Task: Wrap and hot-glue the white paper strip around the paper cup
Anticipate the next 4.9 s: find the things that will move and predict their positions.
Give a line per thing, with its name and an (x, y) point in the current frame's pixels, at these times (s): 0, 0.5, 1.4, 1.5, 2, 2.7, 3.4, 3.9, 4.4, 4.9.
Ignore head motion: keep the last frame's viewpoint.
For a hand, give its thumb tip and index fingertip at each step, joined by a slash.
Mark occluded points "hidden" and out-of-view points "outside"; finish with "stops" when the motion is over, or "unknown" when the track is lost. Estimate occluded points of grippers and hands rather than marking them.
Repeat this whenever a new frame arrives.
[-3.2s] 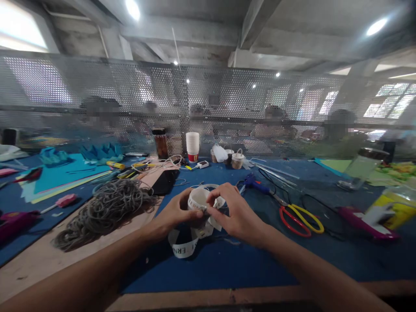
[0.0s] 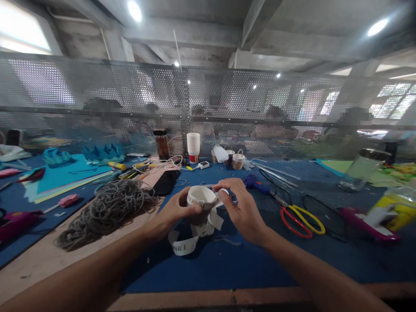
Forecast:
paper cup with white inside: (200, 204) (200, 202) (200, 201) (201, 201) (210, 193) (207, 194) (207, 196) (204, 199) (201, 201) (202, 203)
left hand: (204, 208)/(204, 193) (202, 205)/(207, 193) (198, 204)/(206, 192) (198, 204)/(206, 190) (195, 196)/(193, 187) (195, 208)/(203, 204) (198, 207)/(200, 198) (208, 207)/(205, 188) (207, 204)/(203, 190) (210, 210)/(204, 193)
right hand: (222, 192)/(214, 191) (213, 202)/(210, 198) (210, 204)/(214, 178) (206, 211)/(211, 181) (210, 204)/(218, 180) (212, 207)/(215, 183) (212, 207)/(214, 185) (206, 210)/(215, 187) (214, 206)/(208, 199) (209, 207)/(208, 204)

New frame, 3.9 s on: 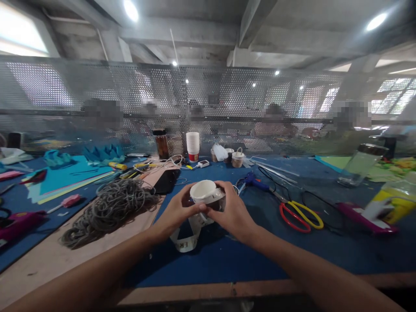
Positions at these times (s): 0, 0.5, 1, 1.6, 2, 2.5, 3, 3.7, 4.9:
right hand: (206, 207)/(214, 184) (213, 203)/(208, 196) (209, 204)/(208, 201) (209, 207)/(211, 205) (214, 196)/(213, 195) (208, 206)/(208, 204) (208, 207)/(209, 207) (209, 204)/(208, 203) (207, 207)/(203, 199)

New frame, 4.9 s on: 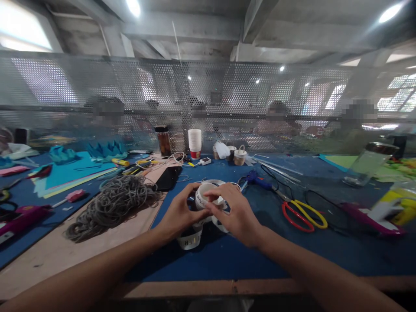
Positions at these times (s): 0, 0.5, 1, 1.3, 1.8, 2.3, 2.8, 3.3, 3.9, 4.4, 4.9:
left hand: (213, 209)/(207, 189) (212, 210)/(208, 191) (214, 211)/(207, 189) (212, 208)/(207, 189) (213, 209)/(207, 188) (210, 203)/(207, 188) (209, 202)/(208, 188) (207, 202)/(208, 187) (203, 190)/(206, 182) (207, 198)/(201, 179) (209, 198)/(201, 182)
right hand: (208, 205)/(205, 197) (210, 206)/(203, 191) (213, 197)/(208, 190) (208, 204)/(205, 199) (212, 199)/(205, 192) (213, 196)/(210, 193) (217, 194)/(207, 187) (215, 192)/(211, 182) (220, 185)/(219, 183) (216, 189)/(219, 189) (214, 193)/(217, 194)

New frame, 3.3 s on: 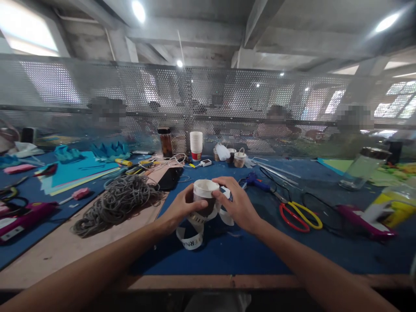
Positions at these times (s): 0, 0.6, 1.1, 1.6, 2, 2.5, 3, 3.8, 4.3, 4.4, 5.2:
paper cup with white inside: (205, 197) (205, 194) (203, 190) (203, 191) (202, 192) (200, 190) (199, 189) (199, 191) (201, 193) stops
white printed paper strip: (198, 223) (201, 219) (201, 218) (200, 218) (200, 219) (199, 218) (198, 217) (204, 216) stops
blue hot glue gun: (258, 183) (258, 183) (258, 183) (258, 183) (258, 183) (258, 183) (258, 183) (258, 183) (258, 183) (258, 183) (267, 165)
left hand: (208, 201)/(208, 187) (204, 190)/(207, 182) (208, 197)/(202, 180) (210, 198)/(203, 182) (206, 192)/(203, 184) (205, 192)/(200, 180) (201, 190)/(202, 182) (199, 191)/(203, 179) (200, 191)/(203, 181) (201, 191)/(203, 182) (204, 195)/(204, 184)
right hand: (215, 192)/(212, 182) (220, 186)/(219, 183) (217, 189)/(219, 189) (214, 193)/(217, 194) (214, 194)/(215, 194) (215, 193)/(214, 193) (217, 192)/(213, 196) (272, 150)/(266, 151) (269, 168)/(265, 168) (263, 174)/(261, 175) (266, 167)/(269, 164)

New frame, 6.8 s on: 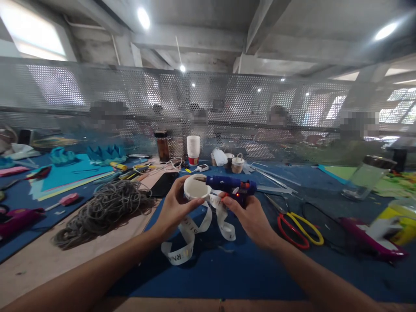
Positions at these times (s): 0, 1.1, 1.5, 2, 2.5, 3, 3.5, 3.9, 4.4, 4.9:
paper cup with white inside: (197, 190) (190, 188) (190, 189) (199, 198) (197, 197) (198, 198) (195, 195) (190, 192) stops
blue hot glue gun: (232, 186) (242, 187) (237, 193) (229, 194) (229, 196) (225, 199) (233, 194) (235, 197) (234, 198) (232, 200)
left hand: (205, 197)/(194, 178) (194, 195)/(190, 178) (194, 198)/(188, 178) (204, 212)/(198, 186) (204, 207)/(196, 185) (206, 208)/(197, 185) (203, 202)/(195, 184) (197, 199)/(189, 180) stops
right hand: (224, 196)/(219, 196) (232, 196)/(239, 208) (230, 203)/(236, 211) (221, 206)/(217, 212) (220, 207)/(215, 208) (217, 212)/(215, 216) (224, 203)/(221, 205) (225, 207)/(231, 215) (226, 208)/(228, 212) (226, 210)/(232, 209)

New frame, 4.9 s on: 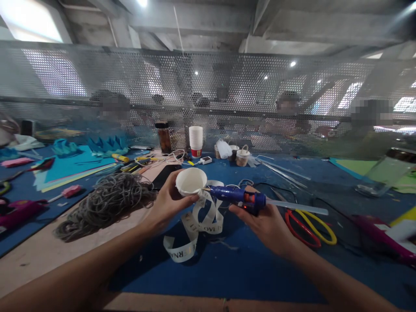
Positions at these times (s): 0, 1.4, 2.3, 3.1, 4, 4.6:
blue hot glue gun: (239, 198) (240, 194) (241, 193) (242, 191) stops
right hand: (232, 207)/(238, 205) (232, 204)/(236, 201) (234, 201)/(238, 200) (236, 198)/(241, 202) stops

